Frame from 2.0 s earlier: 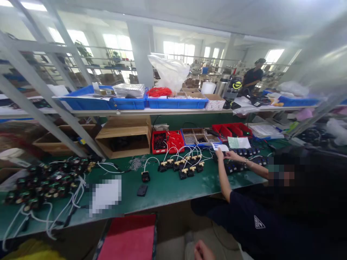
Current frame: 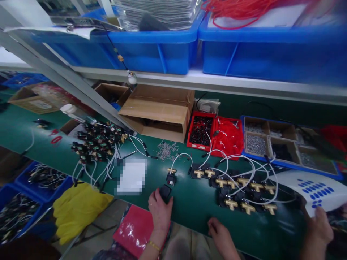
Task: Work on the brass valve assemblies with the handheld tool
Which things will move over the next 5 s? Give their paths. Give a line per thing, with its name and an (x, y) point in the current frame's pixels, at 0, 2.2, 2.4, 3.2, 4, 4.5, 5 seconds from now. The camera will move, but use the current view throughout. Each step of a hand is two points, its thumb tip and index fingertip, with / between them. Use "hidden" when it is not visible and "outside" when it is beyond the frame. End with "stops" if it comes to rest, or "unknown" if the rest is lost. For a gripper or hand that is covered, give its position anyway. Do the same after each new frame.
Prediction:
right hand: (207, 223)/(208, 227) (305, 182)/(302, 179) (293, 183)/(291, 180) (298, 217)/(296, 213) (258, 213)/(259, 214) outside (263, 220)/(264, 221)

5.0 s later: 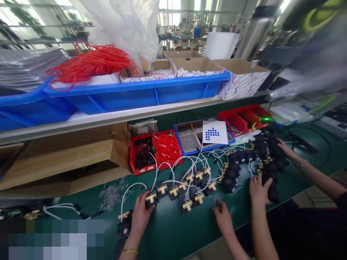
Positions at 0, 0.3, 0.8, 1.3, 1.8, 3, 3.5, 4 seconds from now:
black electric screwdriver: hidden hidden hidden hidden hidden hidden (297, 124) (275, 166)
left hand: (151, 205)/(150, 192) (152, 204)/(148, 191) (168, 214)/(163, 206) unknown
right hand: (216, 200)/(218, 199) (212, 193)/(214, 189) (207, 191)/(209, 190) (206, 190)/(209, 188) (206, 193)/(208, 192) (211, 201)/(214, 197) unknown

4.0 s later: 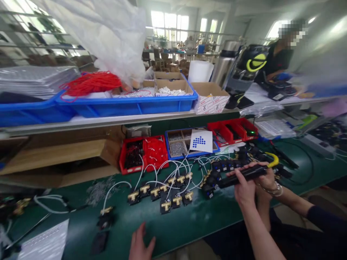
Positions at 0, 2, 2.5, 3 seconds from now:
black electric screwdriver: (242, 176) (232, 225) (241, 228) hidden
brass valve assembly with white cable: (165, 206) (168, 214) stops
left hand: (151, 237)/(146, 225) (165, 224)/(162, 205) stops
right hand: (237, 170)/(238, 169) (207, 171)/(209, 164) (218, 174)/(216, 169) (219, 171)/(218, 171)

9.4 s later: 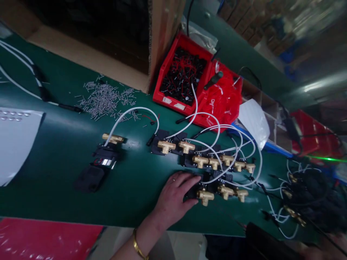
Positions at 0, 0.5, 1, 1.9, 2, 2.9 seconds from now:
brass valve assembly with white cable: (204, 195) (200, 194) (201, 186) (203, 185) (204, 186) (227, 196)
brass valve assembly with white cable: (226, 191) (226, 191) (226, 191) (226, 191) (226, 191) (250, 199)
brass valve assembly with white cable: (241, 194) (241, 194) (241, 194) (241, 194) (241, 194) (263, 202)
left hand: (193, 201)/(200, 179) (191, 196)/(199, 183) (198, 191)/(199, 179) (202, 191)/(202, 177) (202, 192)/(203, 178) (221, 201)/(228, 189)

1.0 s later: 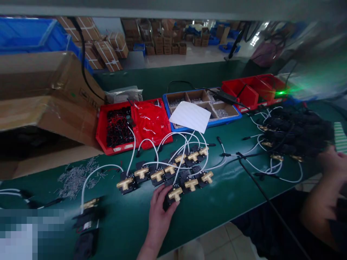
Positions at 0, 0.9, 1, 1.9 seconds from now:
brass valve assembly with white cable: (175, 194) (177, 191) (178, 192) (202, 187)
brass valve assembly with white cable: (191, 185) (191, 185) (191, 185) (215, 177)
brass valve assembly with white cable: (207, 178) (207, 178) (207, 178) (226, 172)
left hand: (173, 200)/(171, 189) (177, 198)/(173, 186) (178, 198)/(175, 186) (199, 194)/(199, 181)
right hand: (334, 152)/(306, 149) (335, 141)/(332, 156) (324, 142)/(326, 155) (319, 139)/(295, 144)

